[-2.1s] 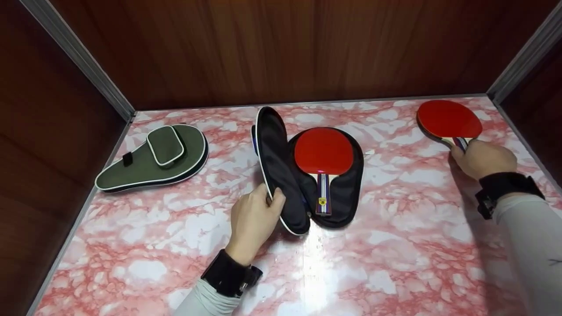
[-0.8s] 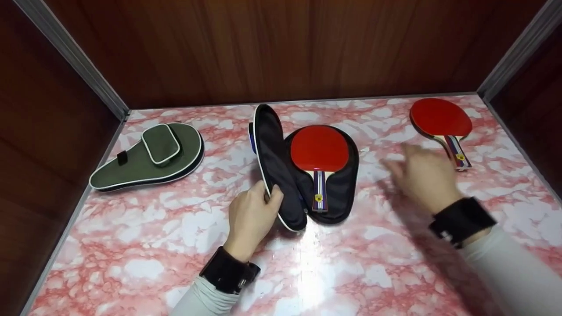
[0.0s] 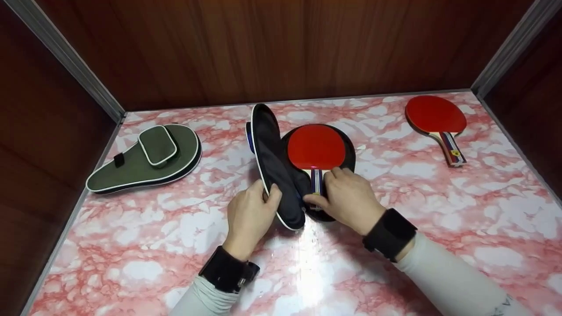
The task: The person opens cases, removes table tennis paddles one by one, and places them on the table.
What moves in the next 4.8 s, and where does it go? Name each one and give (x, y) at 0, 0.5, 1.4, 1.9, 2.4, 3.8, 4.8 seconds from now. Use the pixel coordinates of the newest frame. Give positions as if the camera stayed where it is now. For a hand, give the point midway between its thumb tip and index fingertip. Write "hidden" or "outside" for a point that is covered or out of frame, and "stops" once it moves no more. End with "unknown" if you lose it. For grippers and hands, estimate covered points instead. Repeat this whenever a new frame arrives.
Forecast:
red table tennis paddle: (316, 155) (316, 155) (319, 154) (324, 152) (332, 152) (390, 130) (443, 114)
right hand: (322, 188) (322, 186) (335, 185) (348, 179) (364, 175) (420, 156) (465, 140)

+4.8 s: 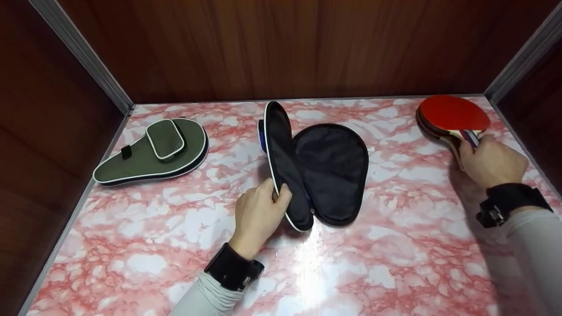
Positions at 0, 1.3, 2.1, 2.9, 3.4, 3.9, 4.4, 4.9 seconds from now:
blue paddle case: (314, 169) (314, 168) (316, 170) (328, 167) (327, 173) (324, 173) (324, 173) (307, 162)
left hand: (284, 192) (283, 192) (286, 190) (337, 179) (340, 188) (340, 197) (341, 200) (322, 186)
right hand: (478, 147) (470, 152) (477, 138) (394, 158) (384, 159) (383, 165) (378, 180) (376, 183)

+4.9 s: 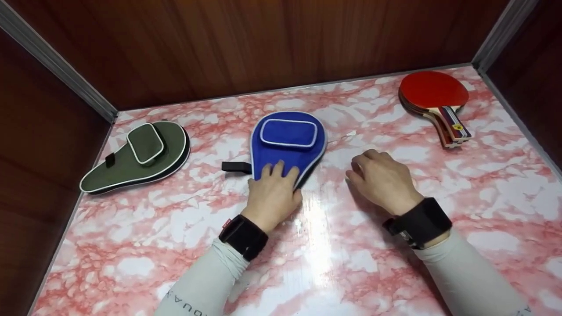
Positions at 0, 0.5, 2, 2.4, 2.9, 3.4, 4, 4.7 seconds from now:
blue paddle case: (286, 153) (251, 140) (213, 132) stops
green paddle case: (140, 159) (140, 159) (140, 159) (139, 159) (139, 162) (141, 186) (143, 186) (152, 171)
left hand: (302, 176) (273, 160) (195, 132) (165, 146) (169, 153) (171, 181) (157, 191) (161, 178)

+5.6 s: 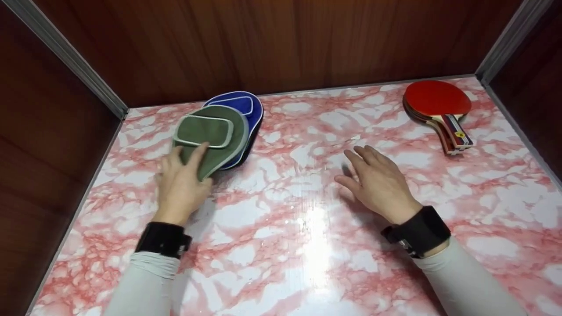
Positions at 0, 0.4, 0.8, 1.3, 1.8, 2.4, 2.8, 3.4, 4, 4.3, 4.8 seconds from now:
green paddle case: (206, 146) (252, 151) (290, 162) (324, 177) (335, 187) (338, 187) (339, 183) (330, 171) (325, 165) (321, 163) (320, 162)
left hand: (211, 157) (258, 161) (294, 172) (328, 191) (331, 198) (321, 187) (340, 190) (351, 177) (341, 172) (338, 170) (336, 169)
right hand: (345, 162) (346, 158) (346, 159) (347, 153) (336, 151) (349, 157) (361, 159) (360, 154) (371, 166) (367, 176) (377, 181)

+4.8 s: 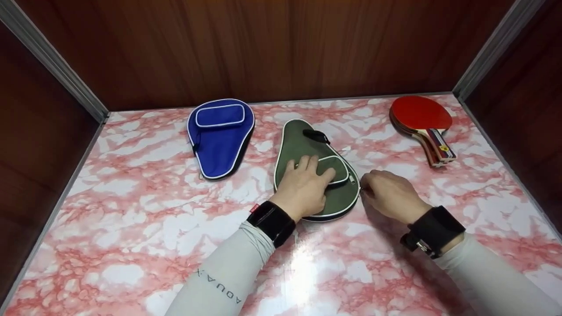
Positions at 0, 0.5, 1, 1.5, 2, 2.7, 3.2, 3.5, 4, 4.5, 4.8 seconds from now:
green paddle case: (315, 173) (315, 173) (315, 172) (315, 172) (315, 174) (317, 189) stops
left hand: (330, 179) (333, 178) (333, 178) (333, 179) (335, 180) (329, 198) (331, 190) stops
right hand: (369, 192) (368, 196) (368, 202) (358, 213) (360, 213) (380, 186) (377, 179) (378, 182) (378, 193) (375, 202) (376, 207)

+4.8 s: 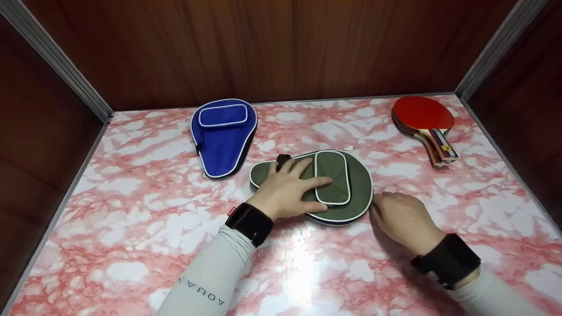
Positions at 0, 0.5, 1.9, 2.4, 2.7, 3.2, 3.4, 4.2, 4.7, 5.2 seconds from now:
green paddle case: (319, 186) (318, 186) (314, 179) (315, 179) (314, 178) (313, 175) (313, 174) (317, 172) stops
left hand: (333, 190) (326, 186) (315, 191) (315, 190) (315, 188) (317, 185) (318, 184) (322, 202) (327, 208) (327, 209)
right hand: (379, 206) (379, 203) (373, 182) (373, 189) (370, 194) (361, 200) (358, 201) (366, 178) (367, 171) (364, 179)

